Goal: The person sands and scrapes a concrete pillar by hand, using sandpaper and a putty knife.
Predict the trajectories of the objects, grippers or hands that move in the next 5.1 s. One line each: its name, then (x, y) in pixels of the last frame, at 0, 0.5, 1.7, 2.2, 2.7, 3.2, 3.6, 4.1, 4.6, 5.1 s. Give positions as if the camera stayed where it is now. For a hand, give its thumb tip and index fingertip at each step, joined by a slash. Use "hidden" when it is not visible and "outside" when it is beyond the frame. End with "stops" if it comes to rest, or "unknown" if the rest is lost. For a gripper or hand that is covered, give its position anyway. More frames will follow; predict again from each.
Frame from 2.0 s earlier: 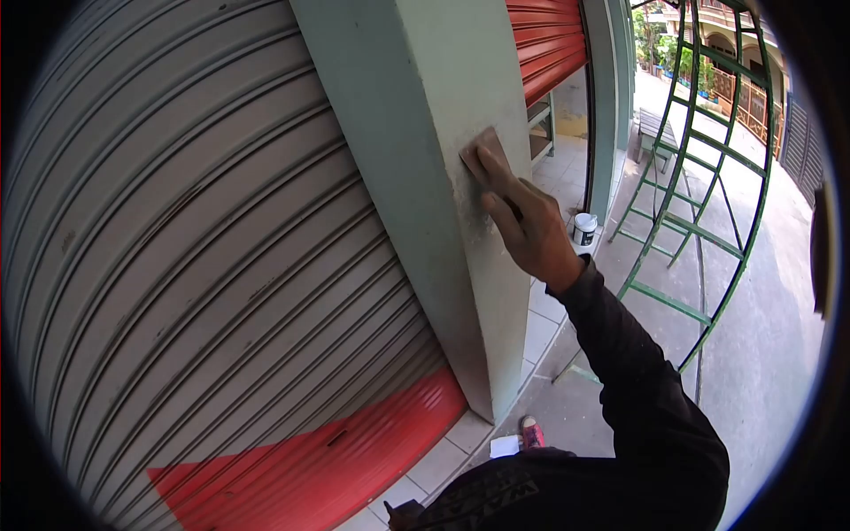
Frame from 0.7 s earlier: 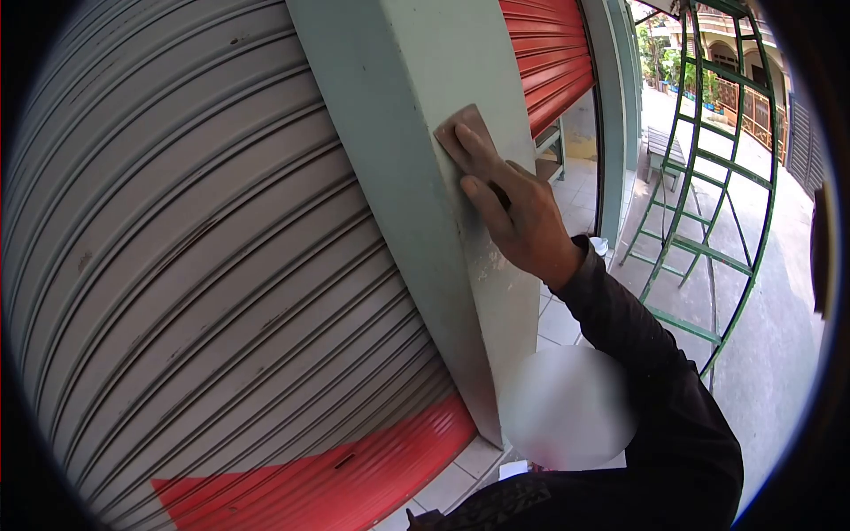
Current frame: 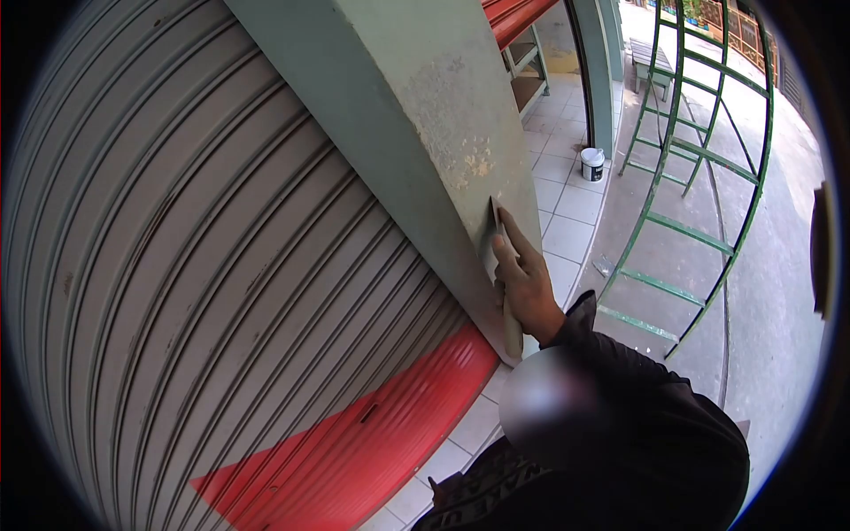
putty knife with a pale handle: (506, 272) (519, 244) (504, 255) (514, 276) (517, 275) (522, 268) (521, 268) (531, 239) (534, 249) (528, 247)
left hand: (455, 463)/(428, 450) (451, 477)/(421, 464) (458, 484)/(424, 474) (455, 492)/(422, 480) (458, 482)/(426, 471) (457, 490)/(426, 477) (456, 486)/(426, 472) (457, 490)/(427, 476) (456, 489)/(425, 474) (453, 479)/(422, 465)
right hand: (502, 228)/(506, 204) (510, 213)/(510, 199) (501, 215)/(502, 198) (507, 223)/(505, 208) (508, 226)/(503, 211) (509, 232)/(506, 204) (509, 227)/(505, 202) (520, 206)/(514, 190) (526, 208)/(520, 195) (522, 198)/(518, 181)

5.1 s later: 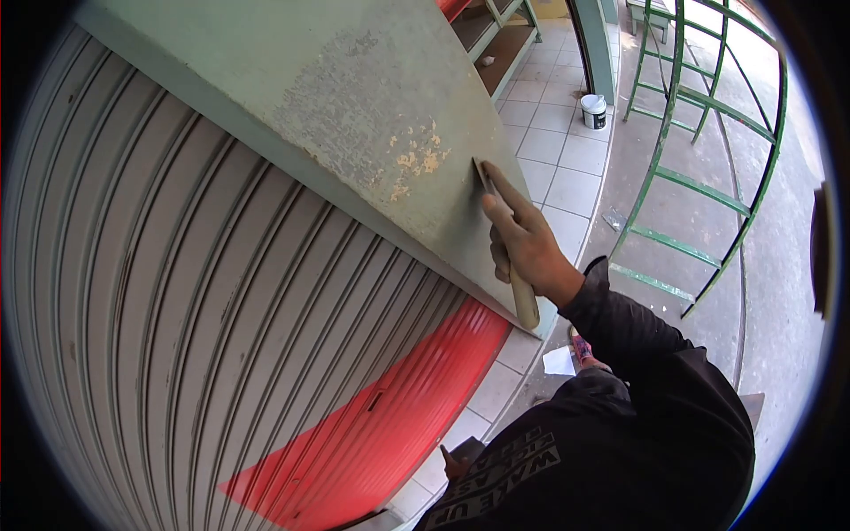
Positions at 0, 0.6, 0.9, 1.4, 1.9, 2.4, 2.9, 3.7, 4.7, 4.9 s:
putty knife with a pale handle: (506, 243) (520, 221) (526, 203) (527, 190) (533, 191) (527, 174) (528, 197) (489, 175) (504, 239) (511, 263)
wide dark scraper: (464, 451) (466, 433) (472, 415) (477, 415) (485, 408) (489, 410) (490, 420) (486, 439) (470, 457) (473, 447)
left hand: (467, 456)/(437, 443) (468, 441)/(440, 426) (471, 423)/(443, 405) (481, 423)/(452, 405) (487, 415)/(459, 399) (487, 416)/(461, 398) (486, 426)/(460, 409) (484, 443)/(457, 428) (477, 459)/(446, 449) (478, 451)/(446, 440)
right hand: (492, 188)/(491, 161) (502, 174)/(497, 154) (506, 171)/(500, 146) (508, 175)/(503, 141) (512, 189)/(505, 144) (505, 174)/(499, 135) (503, 167)/(500, 142) (456, 165)/(456, 115) (492, 195)/(498, 171) (499, 218)/(500, 190)

